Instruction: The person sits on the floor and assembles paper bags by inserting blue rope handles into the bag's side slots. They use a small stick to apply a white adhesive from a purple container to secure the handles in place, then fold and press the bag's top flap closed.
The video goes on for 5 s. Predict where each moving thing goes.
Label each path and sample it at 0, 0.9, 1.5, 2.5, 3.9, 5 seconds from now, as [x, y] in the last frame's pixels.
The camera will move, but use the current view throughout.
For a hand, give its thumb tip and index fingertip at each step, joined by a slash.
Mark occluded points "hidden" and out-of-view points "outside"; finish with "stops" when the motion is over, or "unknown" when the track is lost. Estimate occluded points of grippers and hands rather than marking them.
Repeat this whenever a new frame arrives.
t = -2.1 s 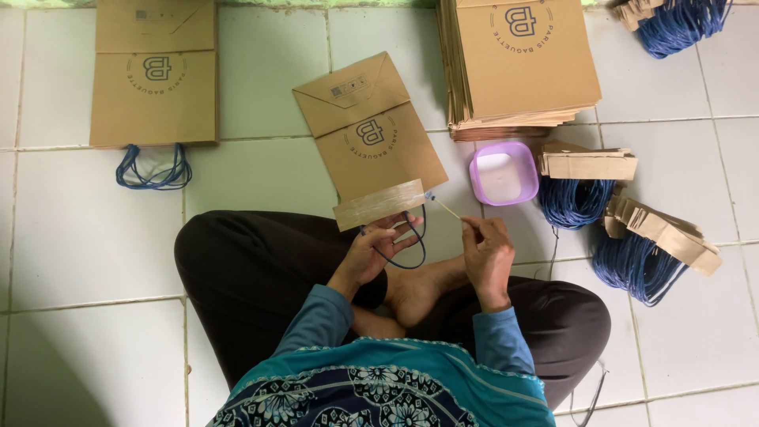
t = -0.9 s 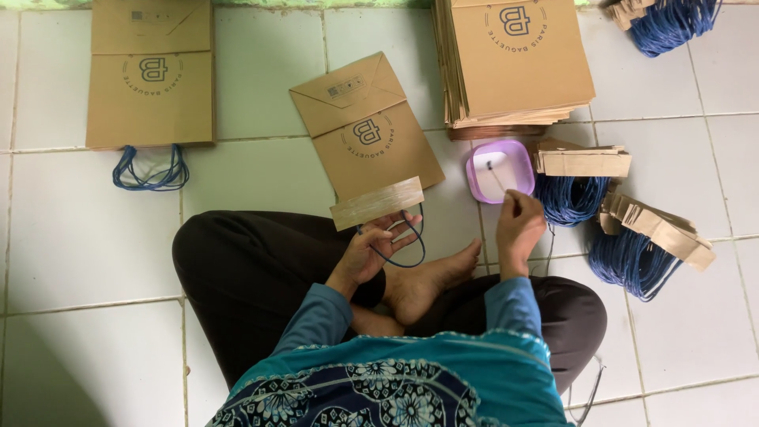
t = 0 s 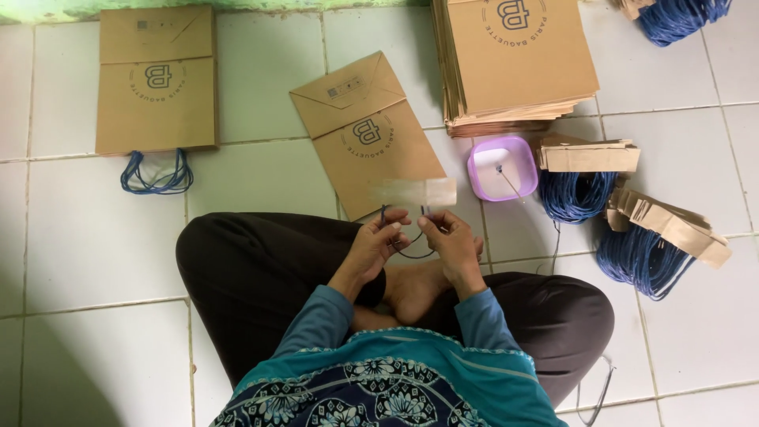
blue rope handle with cardboard strip: [410, 208] [399, 205] [466, 175] [399, 204] [398, 208] [403, 214]
left hand: [399, 227]/[403, 213] [375, 210]/[384, 205] [395, 220]/[392, 217] [392, 183]/[386, 182] [390, 194]/[390, 192] [380, 208]/[375, 197]
right hand: [420, 219]/[421, 219] [426, 209]/[420, 208] [485, 189]/[483, 189] [423, 208]/[423, 207] [420, 198]/[414, 191] [426, 198]/[424, 193]

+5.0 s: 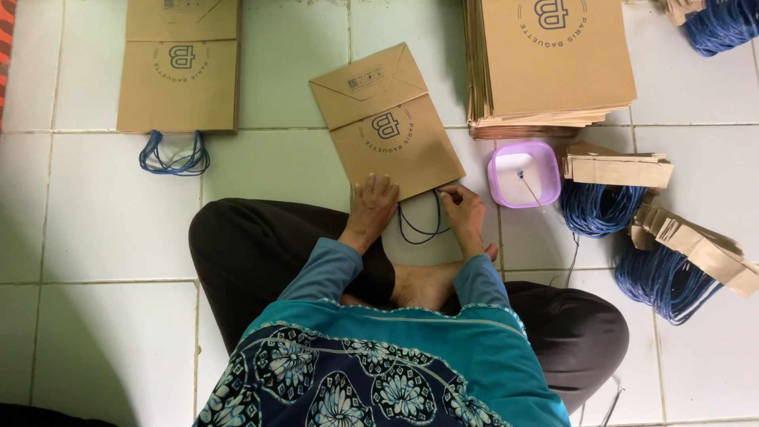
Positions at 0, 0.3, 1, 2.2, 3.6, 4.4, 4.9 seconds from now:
brown paper bag: [387, 125] [386, 125] [394, 142] [396, 138] [403, 124] stops
blue rope handle with cardboard strip: [419, 211] [417, 207] [406, 173] [410, 173] [412, 155] stops
left hand: [396, 203]/[392, 191] [389, 197]/[389, 194] [365, 186]/[372, 181] [368, 185]/[374, 182] [375, 168]/[379, 163] [373, 167]/[374, 167] [388, 167]/[386, 164]
right hand: [444, 196]/[442, 192] [446, 183]/[440, 186] [430, 184]/[429, 184] [429, 185]/[432, 183] [437, 165]/[434, 163] [435, 167]/[433, 166] [422, 169]/[423, 162]

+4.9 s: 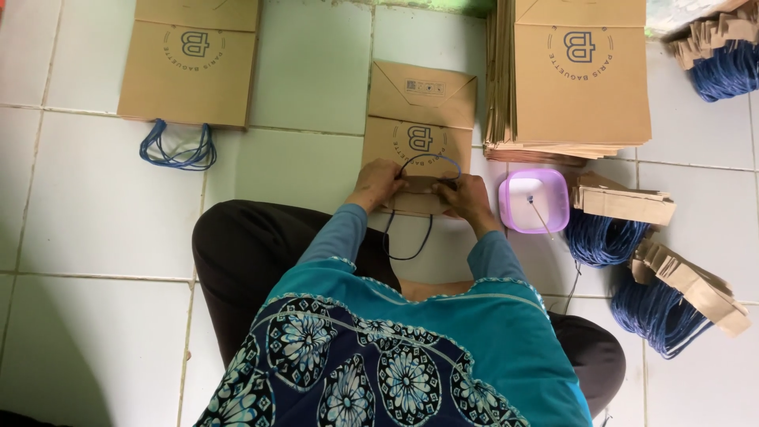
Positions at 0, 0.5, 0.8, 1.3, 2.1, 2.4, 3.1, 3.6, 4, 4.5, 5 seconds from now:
blue rope handle with cardboard strip: [427, 177] [426, 201] [417, 223] [412, 227] [405, 235] [408, 234] [413, 233] [418, 232] [423, 233] [410, 242] [410, 242]
left hand: [403, 183]/[400, 180] [389, 183]/[399, 177] [393, 195]/[399, 190] [393, 215]/[401, 188] [398, 216]/[396, 189] [404, 205]/[402, 179] [404, 209]/[408, 181] [432, 211]/[426, 180] [430, 218]/[443, 199] [428, 218]/[439, 197] [409, 206]/[408, 179]
right hand: [437, 188]/[438, 181] [444, 191]/[440, 187] [444, 204]/[435, 187] [392, 214]/[409, 189] [413, 213]/[421, 188] [408, 205]/[430, 190] [403, 210]/[414, 190] [417, 259]/[419, 257] [375, 238]/[374, 241] [419, 217]/[433, 195] [410, 218]/[427, 195]

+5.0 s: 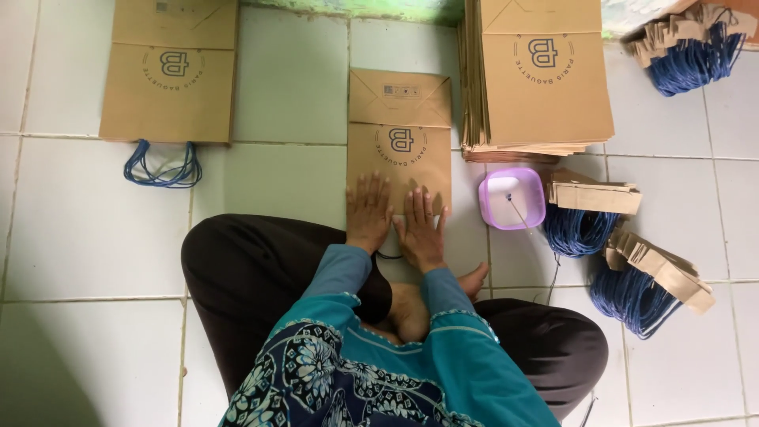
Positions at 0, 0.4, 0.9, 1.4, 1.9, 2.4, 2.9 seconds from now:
brown paper bag: [400, 140] [399, 139] [396, 142] [398, 157] [394, 162] stops
blue rope handle with cardboard strip: [393, 240] [393, 240] [393, 240] [405, 251] [397, 251] hidden hidden
left hand: [392, 205]/[389, 180] [395, 204]/[394, 178] [389, 208]/[384, 181] [356, 210]/[350, 191] [389, 162]/[388, 138] [398, 143]/[394, 117] [395, 145]/[395, 118]
right hand: [393, 217]/[408, 194] [397, 208]/[408, 186] [435, 207]/[442, 192] [448, 212]/[457, 193] [400, 171]/[403, 151] [407, 111]/[418, 100] [397, 119]/[409, 114]

